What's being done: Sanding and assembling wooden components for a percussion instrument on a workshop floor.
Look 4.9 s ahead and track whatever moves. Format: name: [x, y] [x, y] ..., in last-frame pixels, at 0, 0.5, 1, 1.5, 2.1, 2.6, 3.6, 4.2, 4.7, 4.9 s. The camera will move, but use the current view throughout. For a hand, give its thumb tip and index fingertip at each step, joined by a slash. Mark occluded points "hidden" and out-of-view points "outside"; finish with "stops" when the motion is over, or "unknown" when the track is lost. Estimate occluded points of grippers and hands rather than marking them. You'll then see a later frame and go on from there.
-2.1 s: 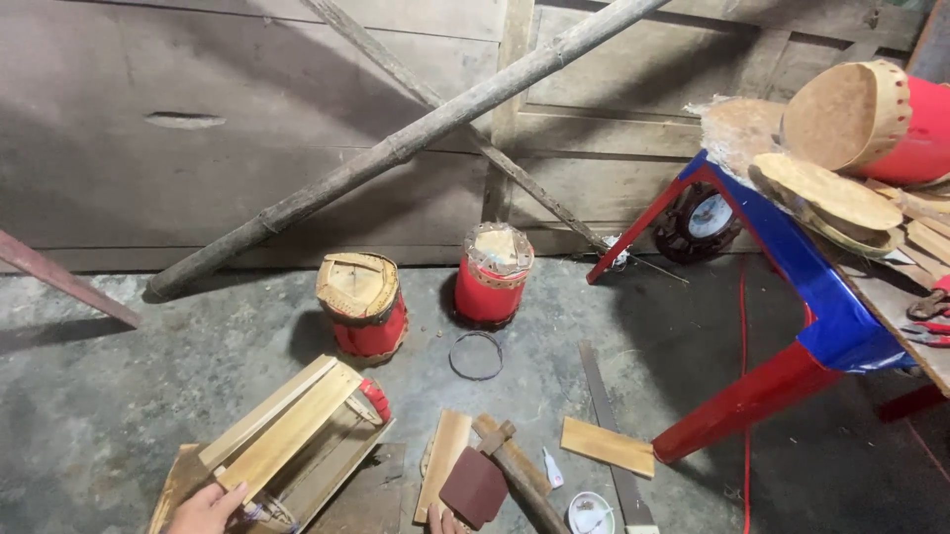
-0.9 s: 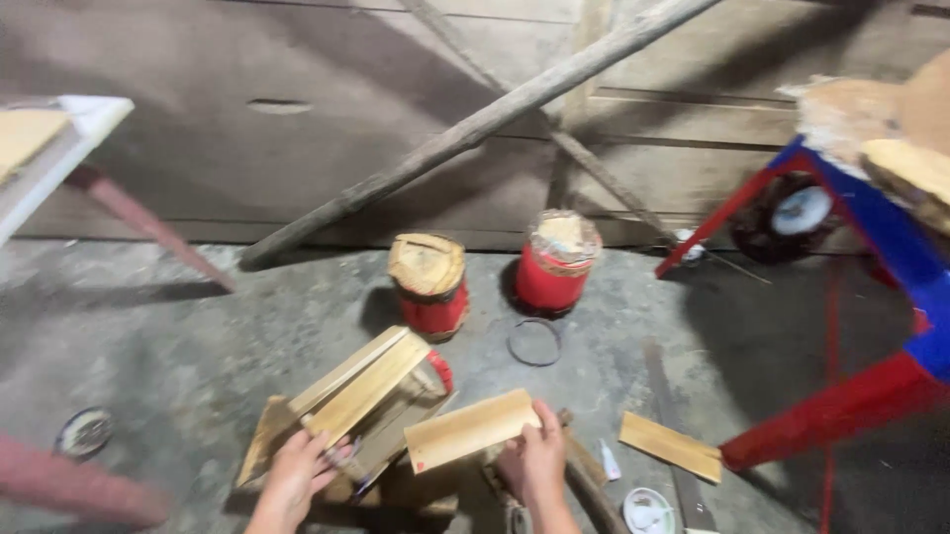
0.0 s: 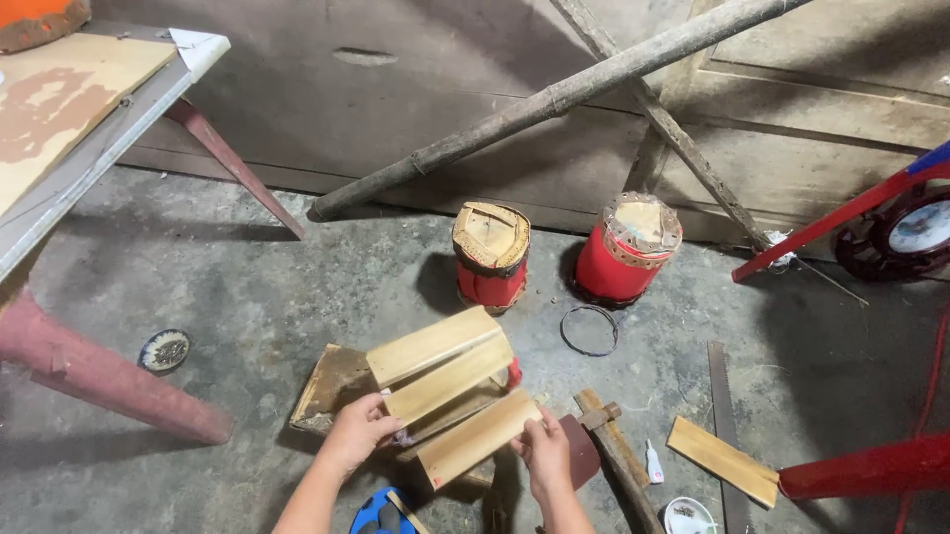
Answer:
wooden stave drum shell: [442, 378] [450, 389] [452, 404] [455, 410] [450, 421] [422, 395] [415, 395] [425, 388] [416, 393] [417, 392]
wooden slat with red mark: [478, 438] [472, 449] [461, 455] hidden hidden hidden hidden hidden hidden hidden
left hand: [395, 425]/[402, 403] [396, 454]/[396, 440] [393, 471]/[388, 465] [403, 487]/[395, 474] [432, 490]/[430, 475] [361, 432]/[368, 427] [366, 373]/[354, 356] [377, 359]/[371, 342] [368, 369]/[356, 352] [368, 369]/[356, 355]
right hand: [531, 425]/[535, 407] [522, 438]/[527, 416] [511, 442]/[522, 420] [547, 380]/[531, 372] [513, 413]/[507, 400] [465, 439]/[468, 427] [471, 476]/[475, 453] [462, 472]/[469, 449] [485, 459]/[487, 444] [549, 459]/[546, 446]

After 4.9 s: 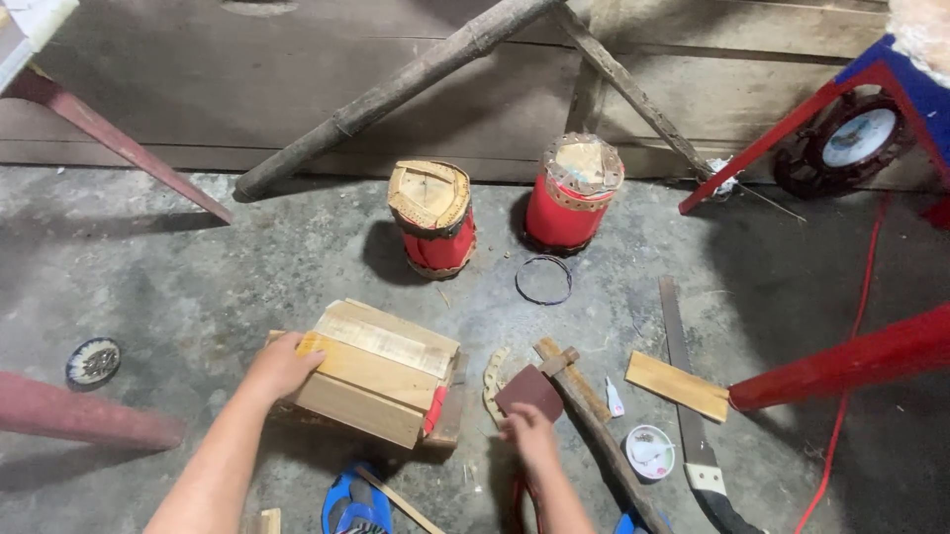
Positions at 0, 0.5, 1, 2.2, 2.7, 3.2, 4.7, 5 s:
wooden stave drum shell: [374, 372] [369, 366] [361, 365] [341, 372] [349, 360] [358, 348] [361, 376] [364, 378]
left hand: [317, 357]/[303, 343] [311, 352]/[297, 340] [302, 350]/[283, 337] [287, 358]/[274, 344] unknown
right hand: [514, 420]/[511, 407] [534, 469]/[540, 471] [642, 453]/[643, 430] [645, 449]/[644, 439] [607, 437]/[614, 436] [651, 440]/[661, 439] [610, 344]/[569, 320] [564, 388]/[560, 378]

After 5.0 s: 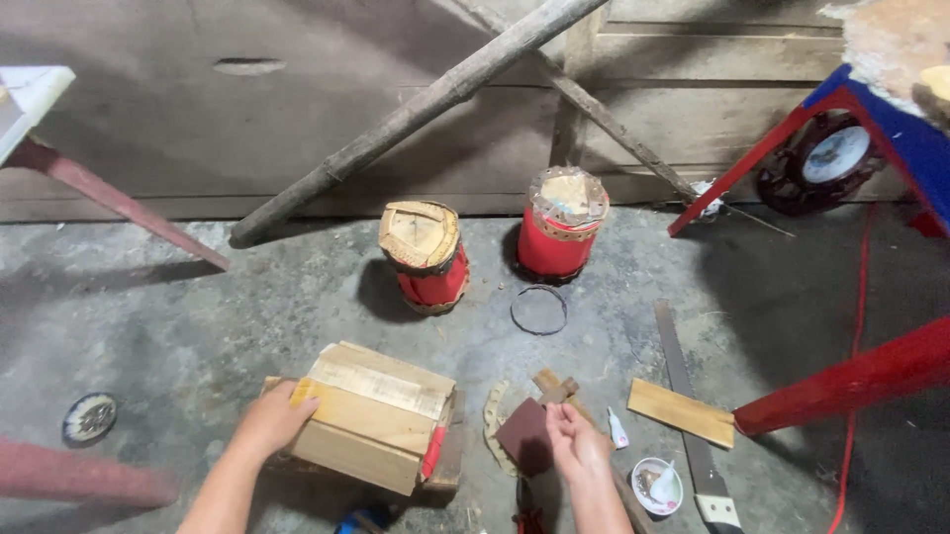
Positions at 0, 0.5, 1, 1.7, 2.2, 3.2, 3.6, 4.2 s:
left hand: [311, 403]/[298, 391] [309, 403]/[298, 394] [311, 410]/[297, 400] [309, 411]/[297, 402] [309, 407]/[300, 396] [308, 408]/[299, 396] [302, 417]/[291, 404] [464, 528]/[461, 498]
right hand: [568, 417]/[564, 406] [461, 450]/[455, 446] [451, 461]/[447, 459] [445, 453]/[438, 461] [441, 459]/[442, 456] [443, 458]/[444, 428] [436, 448]/[433, 437] [445, 436]/[448, 433]

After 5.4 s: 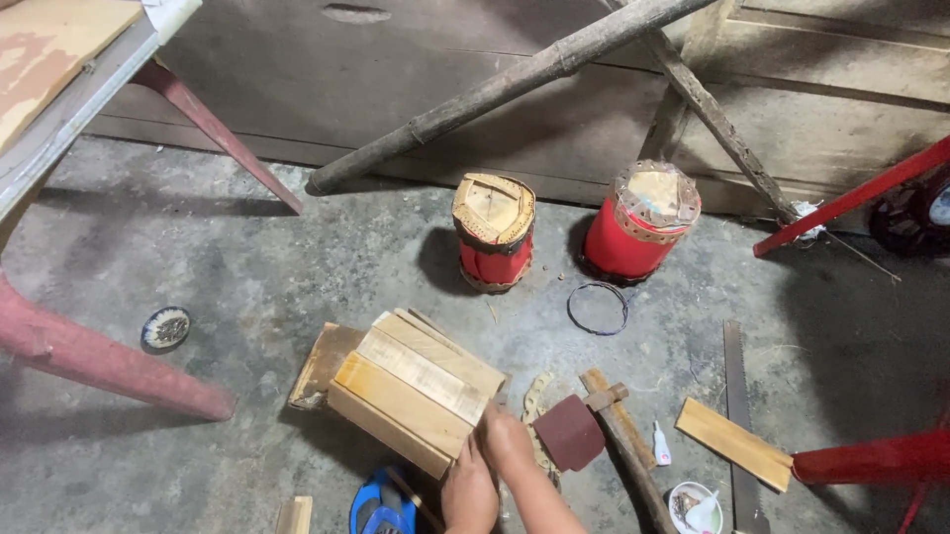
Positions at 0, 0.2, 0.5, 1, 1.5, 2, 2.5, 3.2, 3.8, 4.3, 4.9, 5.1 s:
wooden-handled hammer: [629, 457] [629, 457] [629, 457] [629, 457] [629, 457] [629, 457] [625, 436] [559, 442] [513, 431] stops
maroon sandpaper sheet: [568, 432] [568, 432] [568, 432] [568, 432] [568, 432] [568, 432] [574, 418] [614, 429] stops
left hand: [483, 468]/[471, 435] [483, 464]/[470, 435] [480, 454]/[472, 436] [488, 470]/[476, 439] [484, 462]/[481, 436] [483, 474]/[478, 426] [481, 470]/[470, 424] [476, 469]/[467, 425] [481, 468]/[474, 468] [476, 469]/[474, 459] [479, 466]/[475, 469] [478, 466]/[475, 456]
right hand: [485, 429]/[490, 410] [491, 428]/[490, 403] [488, 423]/[489, 411] [484, 429]/[483, 427] [480, 428]/[476, 417] [513, 416]/[512, 411] [627, 469]/[640, 448] [554, 465]/[563, 459] [511, 460]/[531, 459] [516, 464]/[533, 453] [512, 458]/[534, 455] [510, 457]/[533, 454]

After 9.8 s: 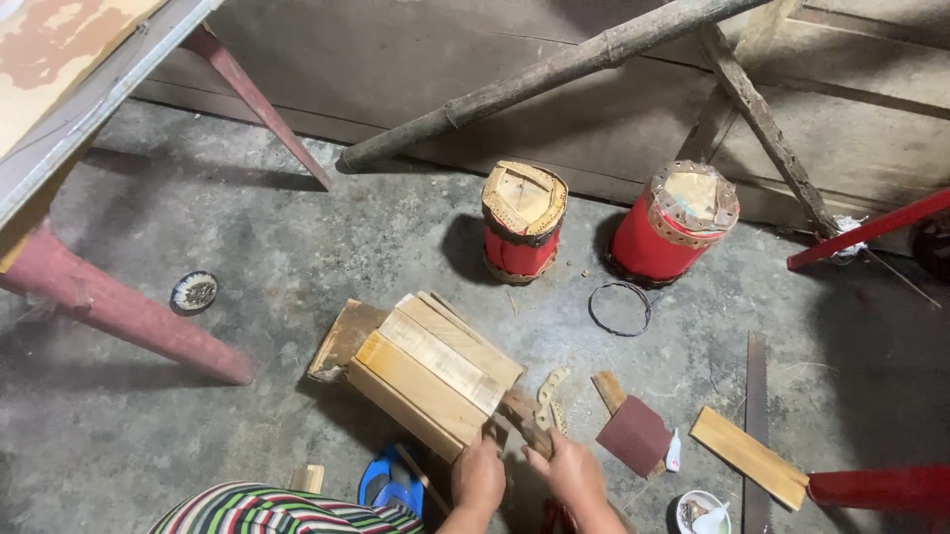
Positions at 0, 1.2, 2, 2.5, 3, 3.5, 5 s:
left hand: [486, 460]/[492, 450] [500, 436]/[501, 426] [504, 438]/[502, 435] [506, 454]/[493, 426] [497, 453]/[495, 437] [499, 451]/[498, 452] [499, 452]/[486, 425]

